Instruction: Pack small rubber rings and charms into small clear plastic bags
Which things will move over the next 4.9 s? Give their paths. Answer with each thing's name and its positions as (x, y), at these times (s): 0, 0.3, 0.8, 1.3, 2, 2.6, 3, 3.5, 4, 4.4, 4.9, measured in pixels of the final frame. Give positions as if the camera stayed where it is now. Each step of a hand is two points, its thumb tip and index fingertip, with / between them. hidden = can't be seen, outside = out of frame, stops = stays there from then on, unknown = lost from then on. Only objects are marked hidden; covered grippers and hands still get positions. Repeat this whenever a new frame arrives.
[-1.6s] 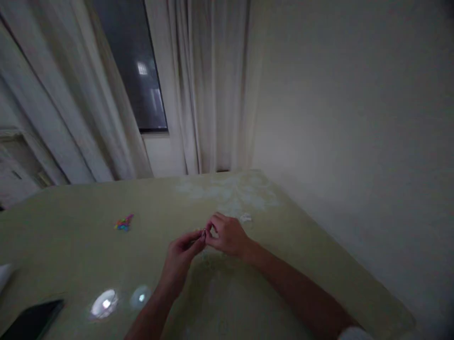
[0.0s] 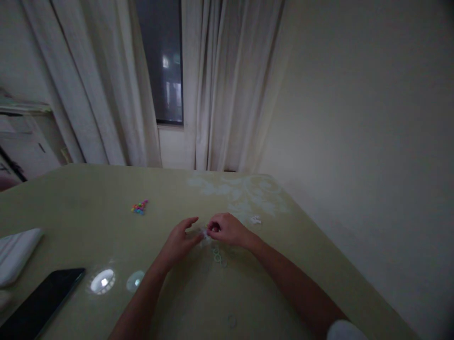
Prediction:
bunch of pale blue rubber rings: (217, 255) (217, 255) hidden hidden (215, 237) (208, 229) (207, 230) (213, 233) (207, 230) (204, 232) (197, 248)
left hand: (201, 232)/(198, 219) (204, 241)/(203, 222) (210, 254)/(215, 259) (210, 250)/(210, 254) (215, 237)/(218, 232) (213, 229)/(207, 226) (211, 230)/(210, 226) (213, 235)/(213, 228) (211, 230)/(207, 228) (208, 231)/(204, 230) (199, 248)/(200, 249)
right hand: (209, 233)/(209, 232) (205, 239)/(205, 239) (232, 253)/(230, 251) (226, 258)/(229, 255) (219, 241)/(220, 238) (214, 259)/(212, 256) (217, 264)/(217, 260) (215, 235)/(218, 237) (216, 235)/(217, 234) (228, 248)/(227, 247) (220, 262)/(217, 261)

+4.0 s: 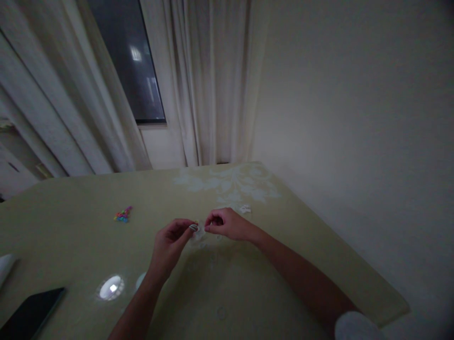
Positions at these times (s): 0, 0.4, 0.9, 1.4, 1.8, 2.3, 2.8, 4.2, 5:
bunch of pale blue rubber rings: (193, 228) (189, 230) (185, 247) (194, 262) hidden hidden hidden (191, 263) (194, 262)
left hand: (196, 227)/(194, 225) (193, 228)/(190, 228) (187, 247)/(188, 247) (184, 264)/(194, 265) (187, 267)/(189, 266) (186, 254)/(197, 256) (194, 252)/(196, 254) (183, 265)/(192, 266) (186, 262)/(192, 261)
right hand: (204, 231)/(206, 229) (221, 241)/(220, 240) (213, 256)/(211, 255) (216, 258)/(214, 254) (219, 264)/(218, 261) (209, 253)/(206, 250) (213, 259)/(214, 253) (213, 254)/(213, 250) (213, 254)/(212, 250)

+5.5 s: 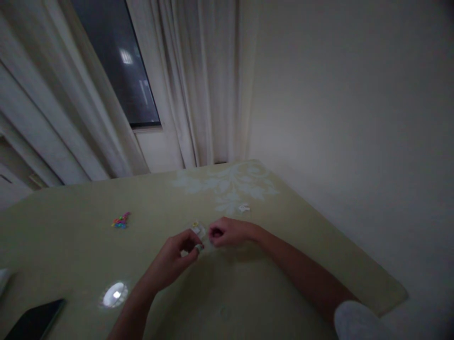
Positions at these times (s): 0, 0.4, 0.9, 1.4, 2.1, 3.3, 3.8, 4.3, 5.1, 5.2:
bunch of pale blue rubber rings: (199, 247) (198, 240) (203, 237) (197, 235) (200, 238) (198, 239) (199, 243) (194, 239) stops
left hand: (199, 248)/(199, 250) (200, 238)/(200, 238) (203, 236)/(203, 232) (199, 234)/(196, 234) (201, 238)/(200, 236) (198, 238)/(202, 238) (197, 243)/(200, 243) (197, 237)/(196, 236) (195, 235)/(196, 232) (196, 236)/(197, 232)
right hand: (215, 246)/(214, 244) (210, 239)/(210, 238) (207, 235)/(209, 234) (205, 233)/(207, 231) (202, 234)/(203, 233) (207, 240)/(205, 236) (204, 245)/(204, 239) (200, 240)/(199, 237) (202, 231)/(201, 232) (202, 231)/(201, 232)

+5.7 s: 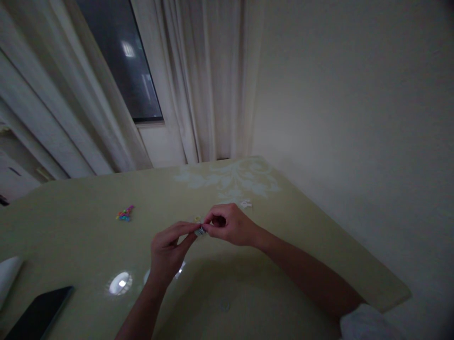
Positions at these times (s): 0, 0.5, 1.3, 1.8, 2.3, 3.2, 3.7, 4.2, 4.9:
bunch of pale blue rubber rings: (199, 231) (200, 232) (190, 223) (197, 230) (202, 234) (201, 229) stops
single pale blue rubber ring: (227, 305) (227, 305) (217, 257) (210, 227) (207, 231) hidden hidden hidden hidden
left hand: (199, 232)/(201, 227) (200, 231)/(203, 227) (193, 223)/(191, 218) (200, 229)/(199, 227) (204, 233)/(203, 230) (201, 230)/(202, 228) (199, 229)/(198, 225) (202, 230)/(200, 227) (202, 233)/(201, 229)
right hand: (203, 229)/(205, 229) (204, 230)/(206, 229) (223, 310)/(223, 305) (210, 231)/(211, 228) (206, 235)/(209, 231) (206, 227)/(204, 227) (199, 235)/(200, 228) (199, 235)/(203, 232) (203, 233)/(205, 231)

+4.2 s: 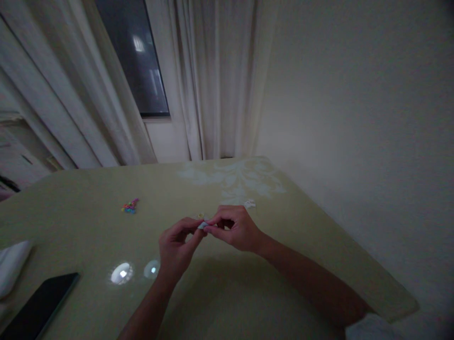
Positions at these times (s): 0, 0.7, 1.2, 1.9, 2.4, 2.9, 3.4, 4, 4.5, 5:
right hand: (203, 232)/(206, 229) (207, 230)/(209, 228) (205, 234)/(210, 229) (206, 235)/(207, 230) (205, 238)/(209, 230) (205, 236)/(209, 232) (205, 237)/(210, 232) (206, 237)/(210, 231) (206, 240)/(210, 233) (206, 242)/(211, 234)

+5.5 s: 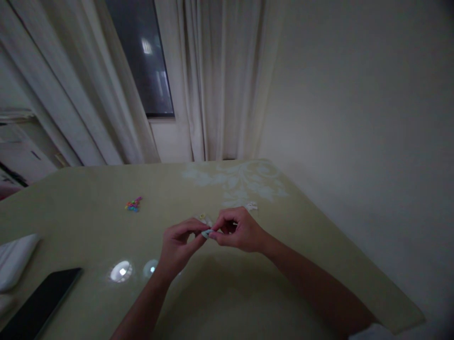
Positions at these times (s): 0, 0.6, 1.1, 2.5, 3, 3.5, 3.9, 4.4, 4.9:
bunch of pale blue rubber rings: (206, 233) (207, 232) (206, 232) (207, 230) (208, 224) stops
left hand: (209, 233)/(209, 230) (208, 233)/(208, 230) (207, 232)/(208, 229) (207, 230)/(208, 226) (210, 224)/(211, 217) stops
right hand: (208, 242)/(213, 235) (206, 241)/(212, 234) (206, 240)/(211, 234) (206, 236)/(210, 231) (207, 226)/(209, 226) (207, 225)/(209, 224) (206, 226)/(210, 225) stops

